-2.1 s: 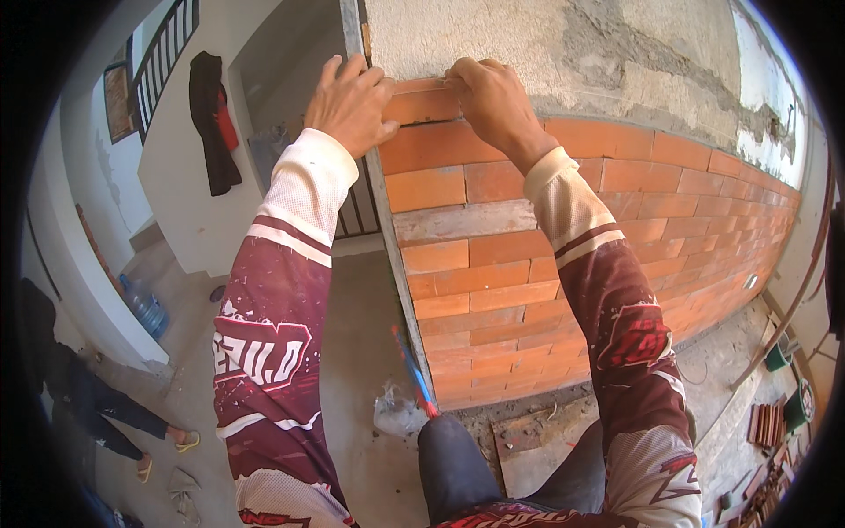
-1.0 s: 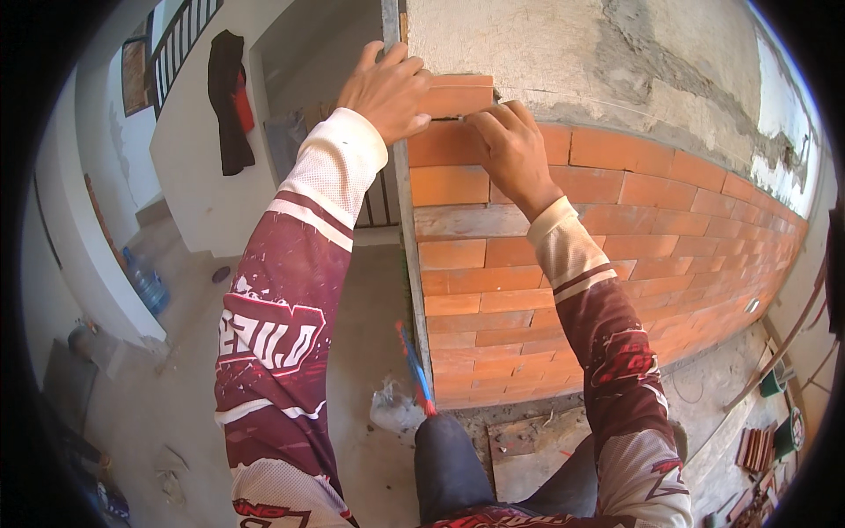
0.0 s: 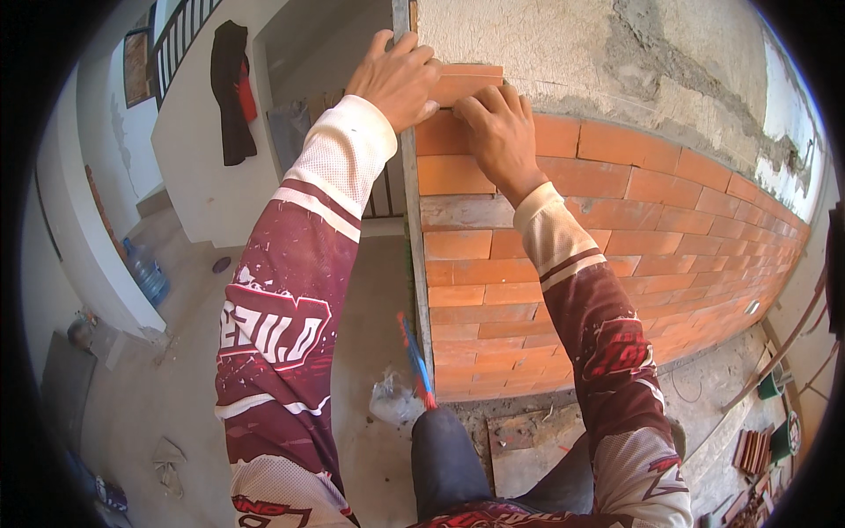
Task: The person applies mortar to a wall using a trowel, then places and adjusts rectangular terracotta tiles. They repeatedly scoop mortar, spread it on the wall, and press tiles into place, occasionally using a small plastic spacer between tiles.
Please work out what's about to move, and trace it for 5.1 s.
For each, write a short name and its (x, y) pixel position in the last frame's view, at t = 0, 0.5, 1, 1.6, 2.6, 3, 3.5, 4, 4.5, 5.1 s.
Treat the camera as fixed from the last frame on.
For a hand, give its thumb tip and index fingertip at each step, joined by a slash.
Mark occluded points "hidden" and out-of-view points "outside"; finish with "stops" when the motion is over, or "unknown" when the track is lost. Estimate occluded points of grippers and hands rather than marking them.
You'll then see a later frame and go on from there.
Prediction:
left hand: (429, 101)/(430, 66) (428, 98)/(433, 65) (435, 100)/(442, 62) (420, 68)/(435, 66) (446, 78)/(453, 64) (440, 75)/(450, 62) (440, 74)/(449, 62) (428, 87)/(459, 62) (424, 100)/(460, 62) (425, 96)/(465, 59)
right hand: (473, 115)/(462, 110) (499, 110)/(494, 102) (499, 105)/(498, 104) (502, 103)/(496, 103) (532, 132)/(528, 118) (500, 110)/(491, 104) (491, 113)/(489, 103) (459, 120)/(451, 116) stops

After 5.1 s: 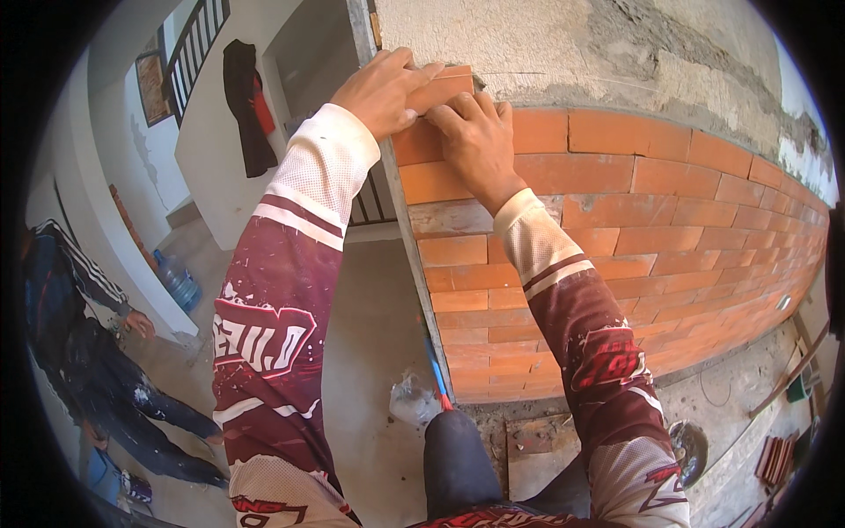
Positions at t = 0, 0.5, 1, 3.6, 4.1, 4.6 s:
small grey spacer: hidden (430, 116) hidden (478, 398) (507, 273) (441, 113)
right hand: (447, 123)/(437, 120) (444, 120)/(439, 116) (450, 123)/(439, 118) (479, 398)/(478, 403) (512, 281)/(512, 275) (447, 123)/(452, 117)

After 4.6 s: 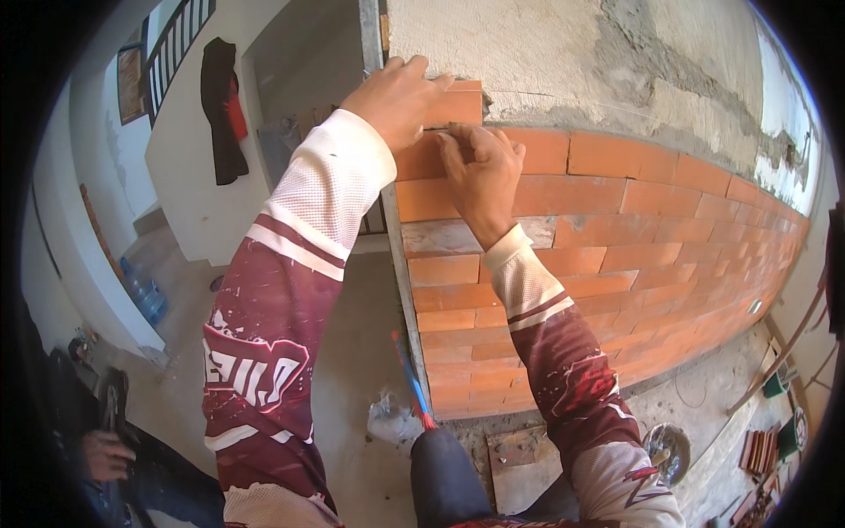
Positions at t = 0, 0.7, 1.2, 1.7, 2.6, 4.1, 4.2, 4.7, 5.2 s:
small grey spacer: (446, 129) (431, 132) (429, 132) hidden hidden (434, 130) (434, 130) (434, 130) hidden
left hand: (412, 116)/(447, 73) (414, 115)/(449, 74) (412, 112)/(449, 73) (416, 114)/(448, 75) (413, 106)/(448, 74) (384, 124)/(397, 83) (386, 125)/(398, 83) (425, 282)/(423, 252) (430, 451)/(418, 430)
right hand: (445, 139)/(451, 134) (445, 137)/(446, 132) (453, 144)/(448, 137) (452, 145)/(446, 137) (450, 140)/(444, 132) (488, 123)/(482, 115) (489, 125)/(481, 115) (537, 308)/(542, 309) (608, 476)/(606, 477)

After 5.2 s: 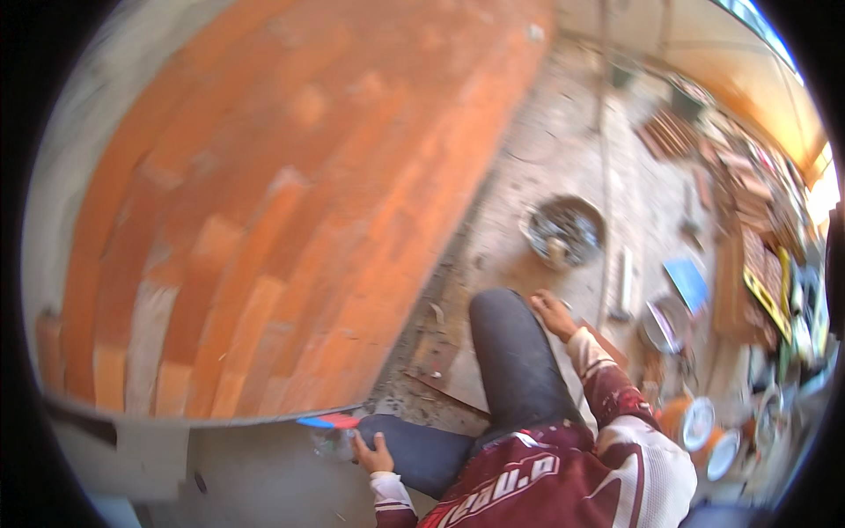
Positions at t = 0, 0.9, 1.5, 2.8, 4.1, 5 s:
wooden-handled trowel: (553, 243) (582, 240) (625, 284) (602, 266) (127, 351) (42, 292)
left hand: (378, 436)/(354, 431) (385, 416)/(368, 407) (388, 410)/(373, 402) (387, 426)/(372, 416) outside outside
right hand: (530, 305)/(532, 302) (609, 251)/(608, 243) (635, 327)/(641, 310) (602, 313)/(608, 306) (166, 412)/(223, 402) unknown

